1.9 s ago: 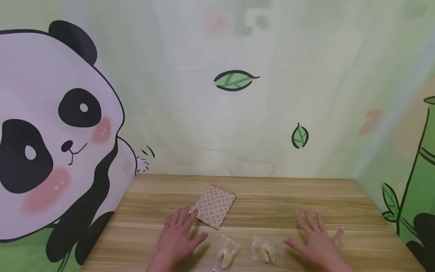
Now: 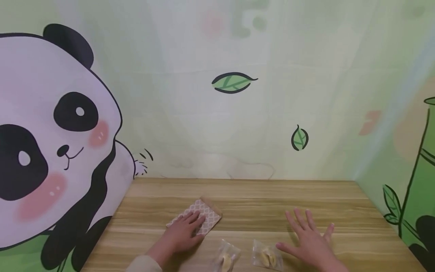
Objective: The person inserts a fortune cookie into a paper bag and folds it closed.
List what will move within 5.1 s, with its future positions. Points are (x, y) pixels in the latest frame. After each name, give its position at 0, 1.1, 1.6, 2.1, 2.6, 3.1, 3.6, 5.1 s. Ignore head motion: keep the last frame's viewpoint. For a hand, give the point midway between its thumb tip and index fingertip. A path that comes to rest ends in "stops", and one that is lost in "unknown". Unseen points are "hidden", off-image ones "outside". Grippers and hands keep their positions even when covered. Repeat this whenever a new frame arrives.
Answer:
patterned brown paper bag: (197, 219) (187, 230) (193, 231) (195, 229) (196, 229) (196, 228) (197, 228) (201, 225)
right hand: (273, 221) (253, 214) (225, 208) (213, 212) stops

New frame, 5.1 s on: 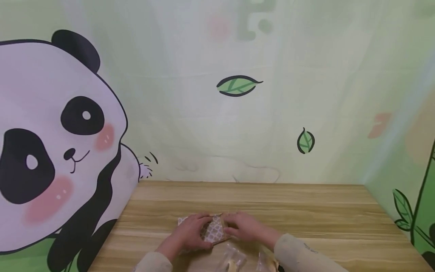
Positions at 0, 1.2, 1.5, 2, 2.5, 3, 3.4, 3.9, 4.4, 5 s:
wrapped fortune cookie: (232, 264) (232, 264) (232, 264) (232, 264) (232, 264) (232, 264) (232, 264) (229, 265) (235, 260) (238, 252)
right hand: (220, 218) (217, 218) (216, 216) (217, 216) (215, 214) (224, 217) (229, 235) (224, 251) (229, 244) (240, 230)

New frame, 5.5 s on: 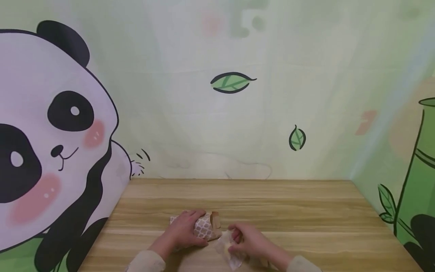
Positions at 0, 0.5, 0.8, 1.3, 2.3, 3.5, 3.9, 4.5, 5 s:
wrapped fortune cookie: (230, 249) (231, 251) (232, 246) (229, 221) (225, 225) (217, 219) (216, 220) hidden hidden
right hand: (225, 231) (227, 234) (229, 228) (231, 207) (226, 211) (216, 211) (221, 211) (216, 215) (223, 211)

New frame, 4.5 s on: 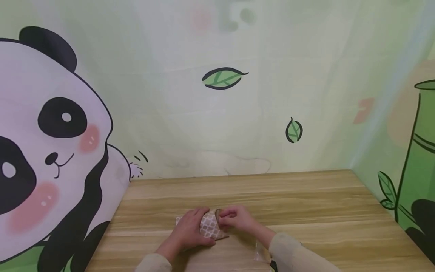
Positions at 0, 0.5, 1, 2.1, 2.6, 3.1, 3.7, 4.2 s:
wrapped fortune cookie: (263, 254) (263, 254) (263, 254) (245, 226) (230, 221) (227, 219) (226, 221) hidden
right hand: (217, 212) (224, 208) (255, 222) (243, 213) (230, 209) (225, 210) stops

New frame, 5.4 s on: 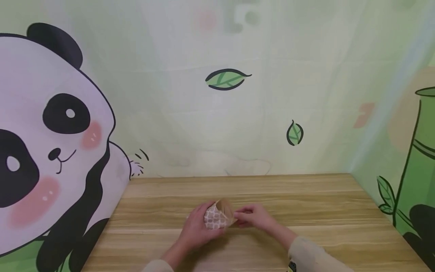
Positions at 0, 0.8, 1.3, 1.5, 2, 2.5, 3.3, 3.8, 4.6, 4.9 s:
patterned brown paper bag: (213, 218) (225, 221) (229, 224) (230, 226) (229, 225) (229, 225) (232, 227) (232, 228) stops
left hand: (218, 209) (212, 193) (221, 200) (219, 201) (217, 201) (215, 201) (216, 201) (217, 203) stops
right hand: (231, 208) (235, 196) (237, 194) (238, 190) (239, 200) (242, 200) (245, 200) (240, 199) stops

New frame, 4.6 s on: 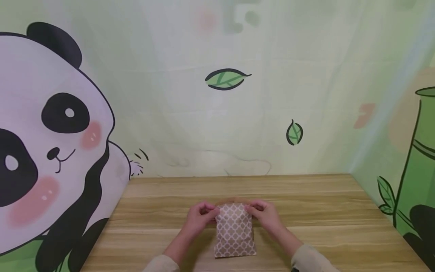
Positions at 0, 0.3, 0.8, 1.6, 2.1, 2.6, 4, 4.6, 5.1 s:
patterned brown paper bag: (234, 230) (233, 231) (235, 233) (234, 237) (236, 238) (238, 239) (238, 241) (236, 244) (234, 246)
right hand: (241, 202) (241, 202) (242, 203) (241, 208) (242, 207) (243, 208) (241, 200) (228, 207) (228, 211)

